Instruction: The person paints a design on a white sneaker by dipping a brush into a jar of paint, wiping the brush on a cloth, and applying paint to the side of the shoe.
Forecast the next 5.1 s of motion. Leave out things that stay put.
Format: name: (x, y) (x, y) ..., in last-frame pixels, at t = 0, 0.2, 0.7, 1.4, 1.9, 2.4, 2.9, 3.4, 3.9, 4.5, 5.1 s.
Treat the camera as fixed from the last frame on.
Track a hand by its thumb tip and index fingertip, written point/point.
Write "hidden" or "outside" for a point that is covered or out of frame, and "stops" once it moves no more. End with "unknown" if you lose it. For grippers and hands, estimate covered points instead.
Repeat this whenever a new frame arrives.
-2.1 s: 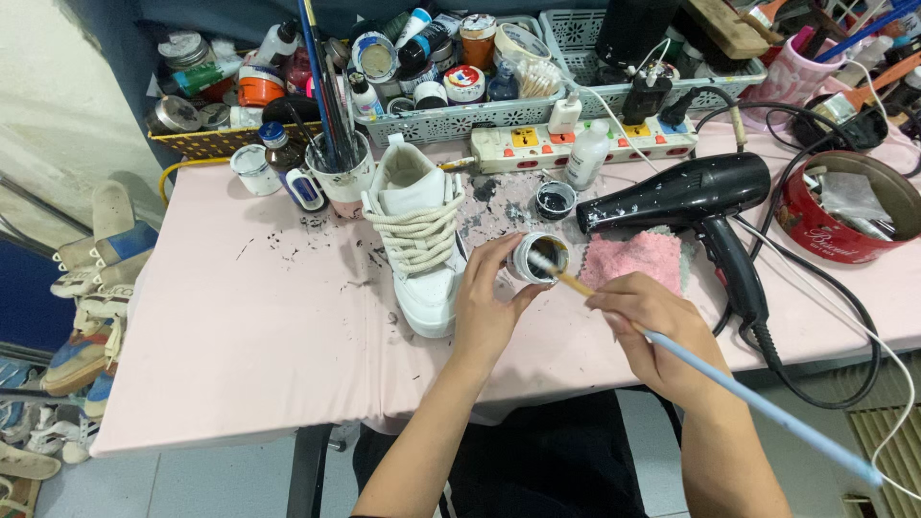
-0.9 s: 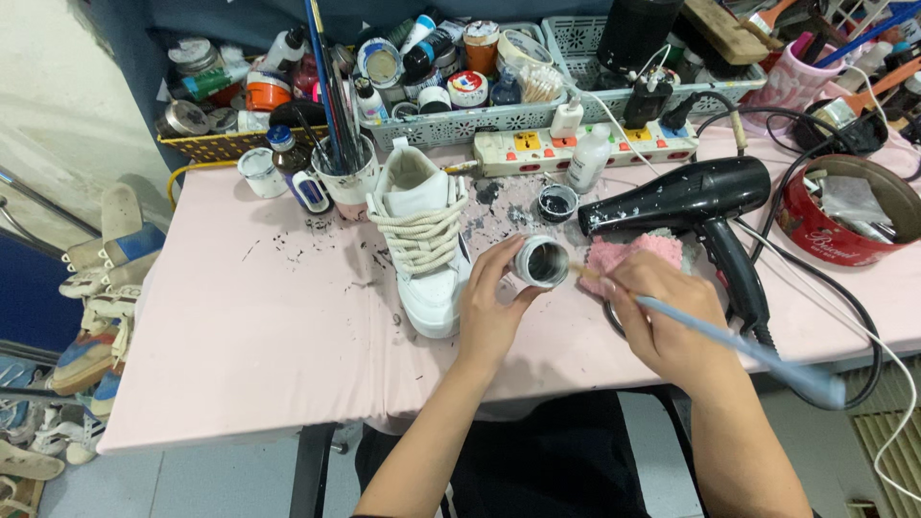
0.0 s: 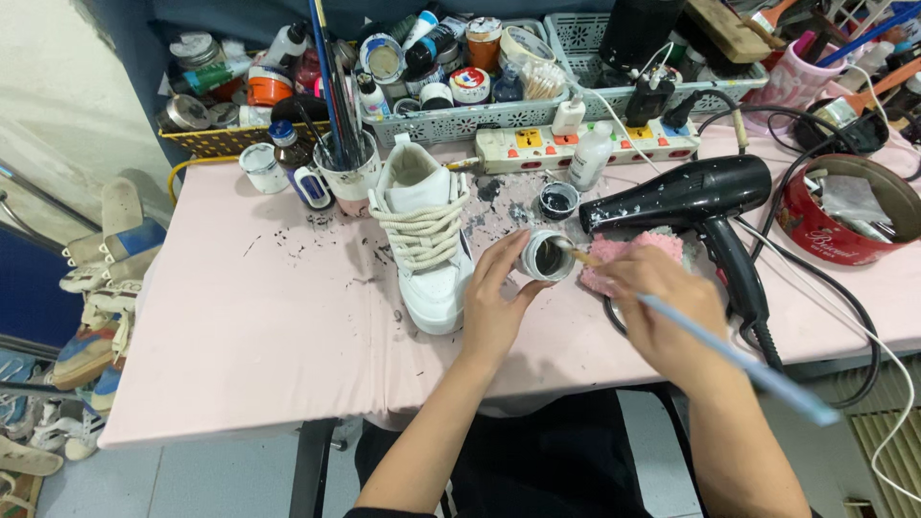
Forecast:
long light-blue paintbrush: (691, 328) (688, 339) (697, 338) (697, 338) (686, 346) (718, 353) (740, 345) (742, 360) (744, 364) (704, 364) (700, 365)
right hand: (611, 280)/(614, 272) (598, 306)/(602, 299) (607, 303)/(604, 296) (613, 292)/(612, 283) (604, 301)/(601, 288) (620, 291)/(618, 287) (630, 309)/(634, 312) (640, 306)/(647, 294) (632, 300)/(648, 305) (601, 320)/(612, 309) (604, 325)/(608, 313)

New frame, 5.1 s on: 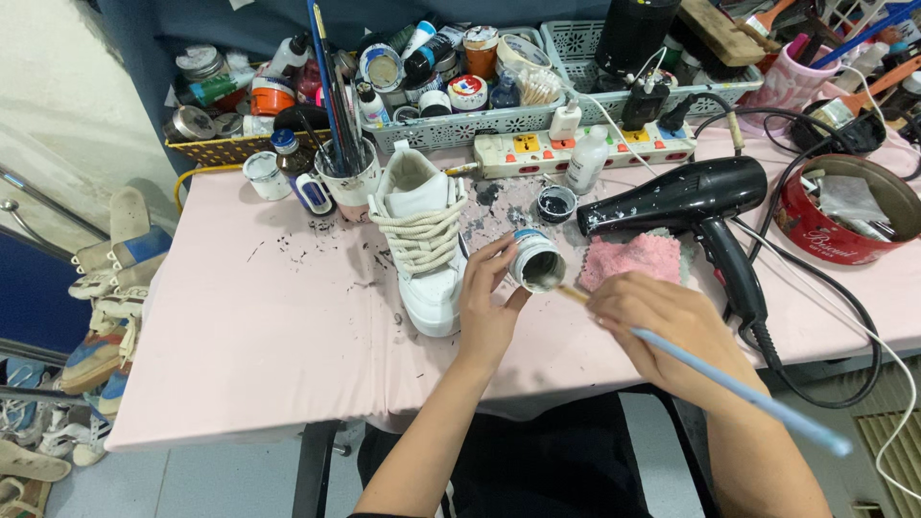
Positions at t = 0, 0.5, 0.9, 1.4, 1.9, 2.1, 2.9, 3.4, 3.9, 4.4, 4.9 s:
long light-blue paintbrush: (694, 363) (699, 373) (718, 388) (693, 360) (699, 347) (717, 322) (698, 332) (738, 362) (696, 349) (690, 326) (689, 331)
right hand: (600, 325)/(603, 313) (602, 317)/(606, 299) (611, 345)/(605, 325) (606, 306)/(599, 286) (595, 310)/(600, 306) (618, 285)/(619, 279) (605, 305)/(602, 295) (630, 326)/(627, 309) (616, 308)/(606, 290) (607, 294)/(605, 280) (611, 300)/(603, 286)

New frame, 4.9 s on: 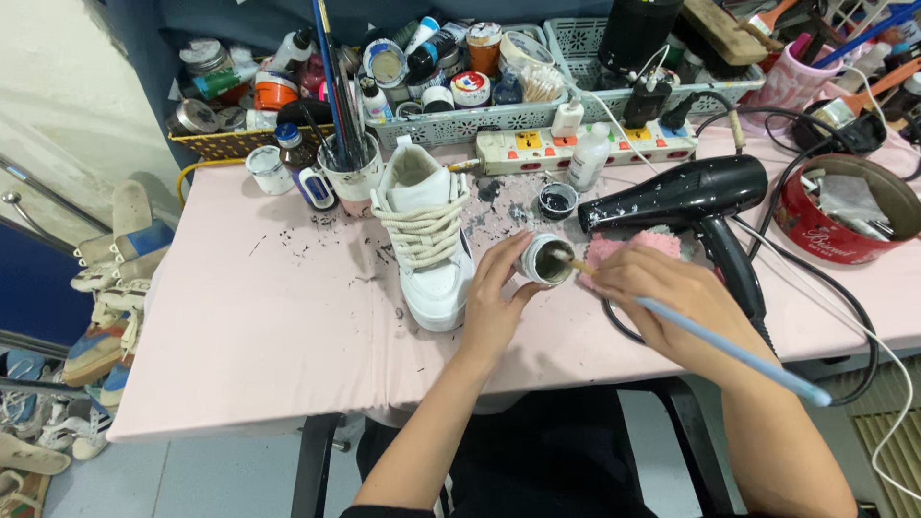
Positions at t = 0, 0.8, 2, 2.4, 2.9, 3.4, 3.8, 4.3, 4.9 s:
small white paint jar with blue label: (547, 259) (547, 260) (544, 259) (547, 258) (539, 257) (543, 256) (544, 256) (534, 252) (520, 247)
long light-blue paintbrush: (689, 327) (700, 327) (744, 343) (723, 307) (695, 322) (719, 351) (737, 313) (741, 292) (735, 304)
left hand: (544, 289)/(530, 237) (541, 287)/(529, 238) (544, 290)/(528, 235) (546, 288)/(531, 238) (541, 287)/(526, 239) (540, 283)/(530, 237) (541, 285)/(531, 238) (538, 279)/(522, 235) (528, 275)/(514, 236)
right hand: (612, 295)/(605, 282) (610, 297)/(611, 287) (641, 305)/(642, 293) (630, 279)/(637, 273) (601, 306)/(598, 295) (626, 302)/(631, 294) (637, 277)/(639, 278) (660, 272)/(656, 278) (683, 273)/(671, 290)

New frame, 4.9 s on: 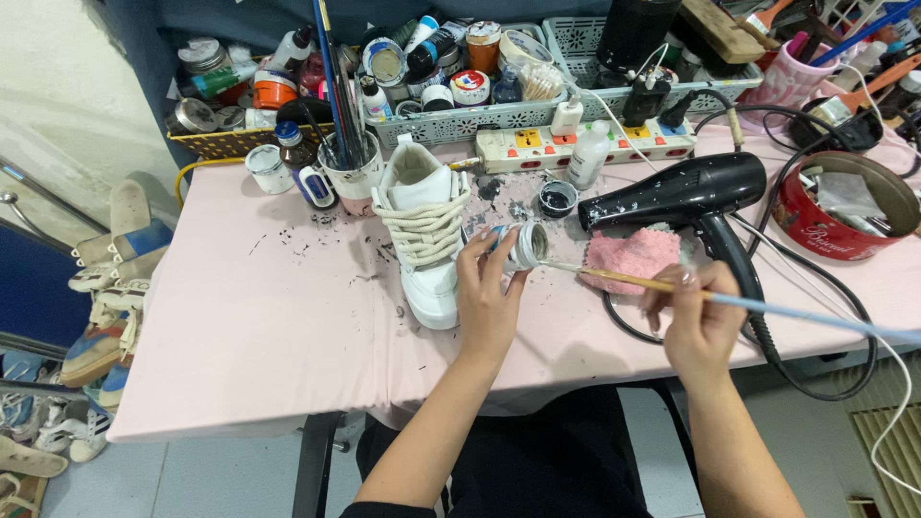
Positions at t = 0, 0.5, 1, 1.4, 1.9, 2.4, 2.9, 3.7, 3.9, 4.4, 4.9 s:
small white paint jar with blue label: (520, 245) (532, 249) (537, 253) (540, 257) stops
long light-blue paintbrush: (734, 301) (739, 310) (729, 334) (729, 353) (734, 373) (741, 352) (754, 297) (703, 361) (715, 353) (717, 343) (680, 331)
left hand: (527, 272)/(514, 234) (530, 277)/(529, 239) (537, 282)/(520, 237) (539, 283)/(521, 247) (536, 287)/(529, 252) (533, 285)/(534, 249) (540, 283)/(526, 240) (548, 296)/(535, 242) stops
right hand: (682, 270)/(670, 287) (661, 285)/(659, 293) (643, 311)/(643, 303) (659, 324)/(658, 315) (655, 338)/(664, 333) (678, 319)/(683, 329) (797, 281)/(779, 300) (606, 321)/(610, 303) (622, 305)/(621, 291) (622, 311)/(617, 297) (599, 295)/(598, 284)

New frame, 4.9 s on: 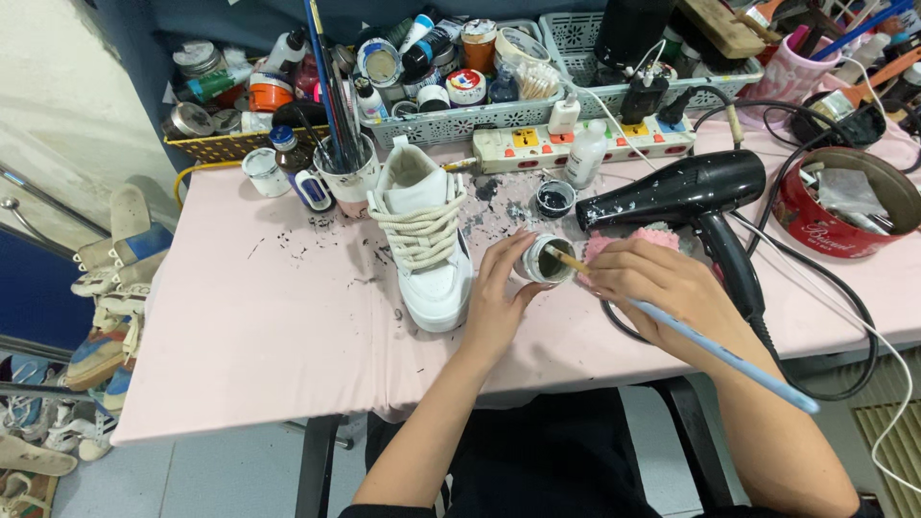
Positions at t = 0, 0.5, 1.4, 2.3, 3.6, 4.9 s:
small white paint jar with blue label: (547, 259) (546, 258) (549, 258) (543, 259) (540, 258) (516, 221)
long light-blue paintbrush: (682, 329) (699, 332) (680, 303) (677, 301) (679, 367) (529, 115)
left hand: (548, 288)/(534, 237) (547, 289)/(530, 232) (543, 286)/(535, 236) (543, 285)/(525, 243) (542, 285)/(524, 248) (521, 203)/(465, 126)
right hand: (600, 294)/(598, 283) (616, 299)/(615, 287) (599, 300)/(604, 288) (604, 299)/(602, 286) (598, 311)/(604, 297) (515, 137)/(535, 148)

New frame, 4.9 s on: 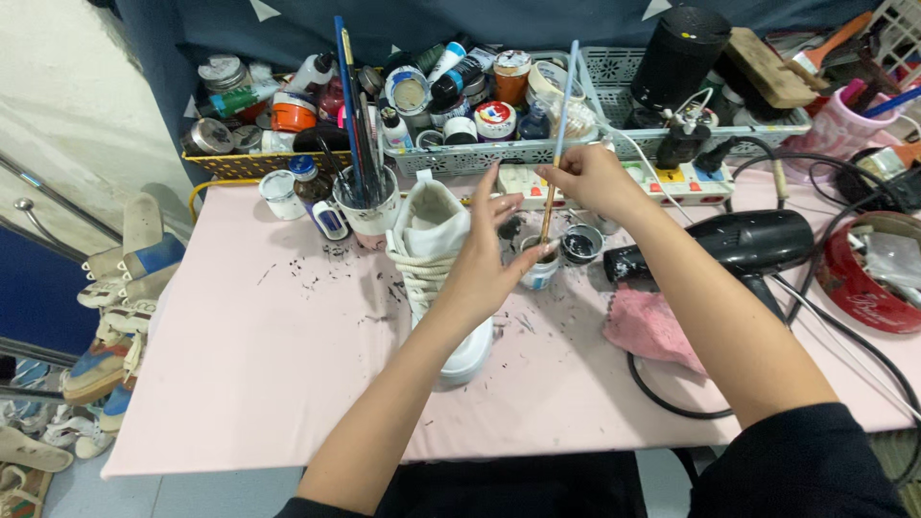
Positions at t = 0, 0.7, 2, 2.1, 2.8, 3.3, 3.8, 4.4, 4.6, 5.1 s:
pink cloth: (655, 328) (655, 328) (639, 300) (633, 306) (587, 337) stops
paint jar with dark label and beige-stained lid: (407, 92) (407, 92) (407, 92) (407, 92) (407, 92) (407, 92) (407, 92) (416, 29) (447, 19) (473, 56)
left hand: (547, 250)/(493, 167) (540, 265)/(512, 206) (593, 295)/(555, 229) (573, 299)/(562, 251) (563, 381)/(569, 342) (493, 239)/(497, 212) (479, 169)/(469, 161) (475, 169)/(456, 142) (463, 140)/(429, 102) (427, 159)/(425, 150)
right hand: (541, 173)/(561, 184) (625, 230)/(637, 225) (660, 344)/(649, 319) (636, 355)/(618, 329) (619, 372)/(610, 346) (537, 188)/(534, 174) (503, 104)/(483, 87) (421, 44)/outside (459, 0)/(453, 14) (465, 78)/(487, 41)

